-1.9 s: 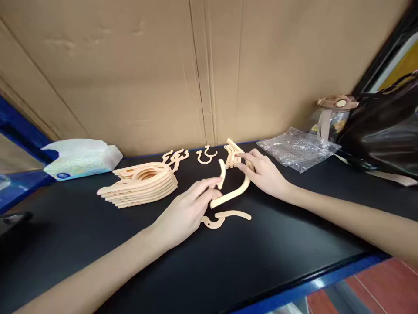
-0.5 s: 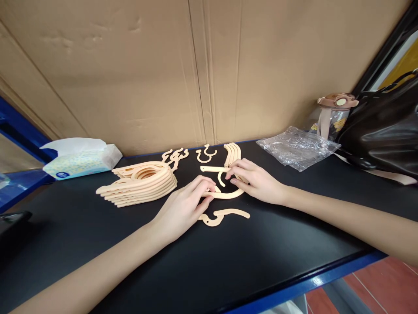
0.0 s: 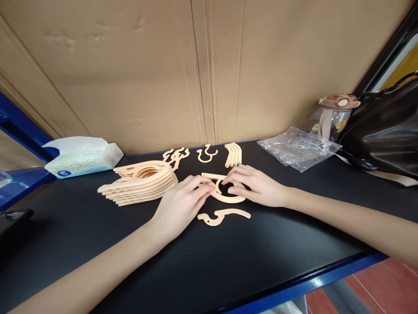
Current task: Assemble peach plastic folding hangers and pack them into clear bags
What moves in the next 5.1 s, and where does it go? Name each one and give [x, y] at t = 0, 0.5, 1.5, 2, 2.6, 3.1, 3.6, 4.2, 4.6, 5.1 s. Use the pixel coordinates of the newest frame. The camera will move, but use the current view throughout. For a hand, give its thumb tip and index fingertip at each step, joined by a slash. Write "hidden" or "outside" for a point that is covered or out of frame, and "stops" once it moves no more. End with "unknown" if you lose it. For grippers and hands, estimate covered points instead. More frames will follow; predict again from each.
peach folding hanger: [225, 198] [215, 199] [205, 200] [209, 199] [211, 203] [217, 199] [220, 197] [223, 200] stops
peach notched hanger end piece: [224, 214] [221, 214] [249, 202] [245, 196] [235, 193] [236, 190] [236, 195] [238, 198] [238, 201] [239, 202]
left hand: [208, 193]/[214, 191] [208, 193]/[213, 187] [190, 195]/[203, 198] [195, 195]/[209, 191] [218, 206]/[213, 205] [217, 204]/[211, 211] [217, 206]/[218, 206] [220, 208]/[223, 204] [220, 208]/[224, 205] [221, 209]/[226, 202]
right hand: [230, 191]/[223, 187] [227, 217]/[214, 193] [245, 187]/[238, 195] [255, 180]/[248, 184] [237, 193]/[242, 197] [235, 194]/[237, 199] [229, 202]/[236, 208] [230, 204]/[243, 209] [229, 208]/[241, 200] [229, 208]/[241, 202]

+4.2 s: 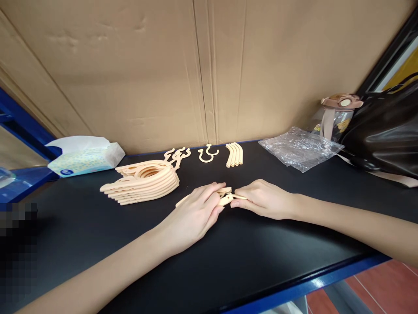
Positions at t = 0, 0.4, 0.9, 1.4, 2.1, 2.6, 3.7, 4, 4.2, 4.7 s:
peach folding hanger: [224, 199] [225, 201] [225, 202] [222, 203] [205, 206] [203, 210] [202, 215] [202, 212] stops
peach notched hanger end piece: [239, 197] [239, 200] [240, 201] [240, 205] [233, 197] [228, 192] [215, 211] [210, 212] [211, 211] [214, 217]
left hand: [221, 207]/[224, 204] [221, 207]/[225, 205] [222, 208]/[227, 202] [218, 201]/[218, 206] [210, 191]/[211, 181] [198, 188]/[208, 185] [190, 194]/[202, 187] [201, 190]/[205, 186] [204, 187]/[208, 186] [207, 187]/[211, 188]
right hand: [231, 203]/[244, 208] [230, 207]/[242, 200] [230, 207]/[242, 201] [231, 210]/[244, 204] [242, 210]/[243, 210] [241, 213]/[236, 216] [238, 226]/[227, 227] [241, 221]/[223, 223] [241, 219]/[224, 221] [242, 218]/[226, 225]

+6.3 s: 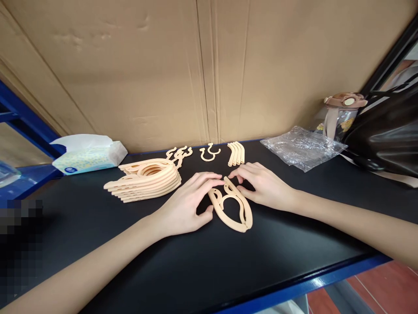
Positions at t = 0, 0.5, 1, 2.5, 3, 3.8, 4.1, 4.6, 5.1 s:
peach folding hanger: [231, 208] [237, 216] [227, 184] [227, 192] [153, 154] [150, 166] [149, 167] stops
peach notched hanger end piece: [240, 206] [226, 221] [219, 192] [213, 201] hidden hidden hidden hidden hidden
left hand: [210, 205]/[227, 185] [226, 235]/[234, 190] [222, 202]/[212, 168] [226, 209]/[228, 172] [164, 163]/[159, 141] [154, 176]/[156, 154] [152, 180]/[151, 151] [151, 179]/[149, 155] [182, 178]/[182, 143]
right hand: [238, 186]/[232, 182] [232, 188]/[228, 184] [237, 171]/[246, 184] [242, 165]/[238, 191] [238, 166]/[234, 186] [236, 171]/[235, 188] [236, 173]/[235, 189] [235, 174]/[235, 189] [236, 172]/[236, 183]

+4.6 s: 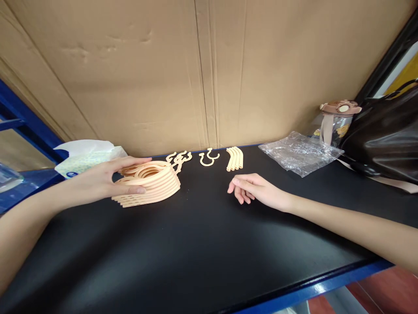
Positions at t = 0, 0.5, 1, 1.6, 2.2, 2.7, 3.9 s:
peach curved hanger arm: [241, 157] [241, 157] [243, 156] [251, 158] [234, 166] [227, 194] [227, 195]
peach curved hanger arm: [238, 158] [238, 158] [240, 157] [249, 159] [234, 168] [227, 198] [227, 199]
left hand: [150, 185]/[149, 161] [180, 184]/[180, 151] [230, 213]/[228, 192] [229, 214]/[229, 194] [221, 202]/[226, 174] [219, 198]/[224, 195] [219, 205]/[227, 196]
right hand: [232, 180]/[232, 195] [233, 178]/[233, 188] [243, 168]/[240, 171] [258, 164]/[259, 161] [243, 175]/[240, 167] [236, 200]/[229, 196] [232, 199]/[233, 199]

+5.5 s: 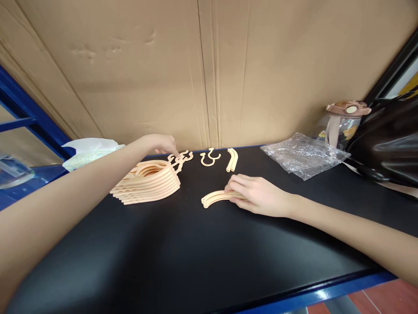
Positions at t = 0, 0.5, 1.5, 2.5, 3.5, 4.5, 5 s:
peach curved hanger arm: [221, 194] [222, 192] [224, 185] [222, 185] [222, 186] [235, 188] [221, 187]
peach curved hanger arm: [222, 198] [223, 195] [223, 189] [221, 190] [221, 191] [234, 191] [220, 191]
pair of peach notched hanger end pieces: [174, 160] [177, 161] [210, 182] [195, 213] [192, 200] stops
peach plastic hanger hook: [207, 162] [207, 162] [207, 162] [207, 162] [204, 158] [213, 158] [233, 206]
right hand: [232, 198]/[229, 196] [233, 197]/[229, 196] [232, 189]/[230, 188] stops

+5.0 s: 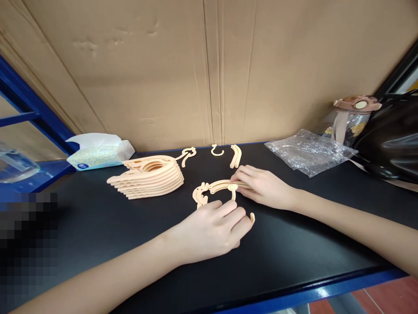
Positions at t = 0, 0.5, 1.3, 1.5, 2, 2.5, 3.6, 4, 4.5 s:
peach curved hanger arm: [225, 187] [221, 189] [225, 187] [224, 188] [231, 188] [231, 188] [237, 192] [243, 225] [229, 241]
peach plastic hanger hook: [238, 201] [235, 200] [248, 199] [238, 212] [231, 177] [229, 172] [235, 160] [231, 164] [242, 160]
left hand: [240, 227]/[244, 220] [232, 216]/[235, 217] [238, 221]/[247, 208] [243, 224]/[233, 217] [222, 196]/[226, 193] [226, 198]/[228, 178] [213, 193]/[212, 200] [217, 201]/[227, 200] [236, 219]/[232, 206]
right hand: [237, 188]/[233, 186] [235, 195]/[224, 182] [237, 189]/[231, 186] [235, 192]/[233, 188] [241, 180]/[235, 177] [236, 188]/[232, 193] [243, 171]/[238, 177] [239, 177]/[234, 182] [238, 179]/[234, 180]

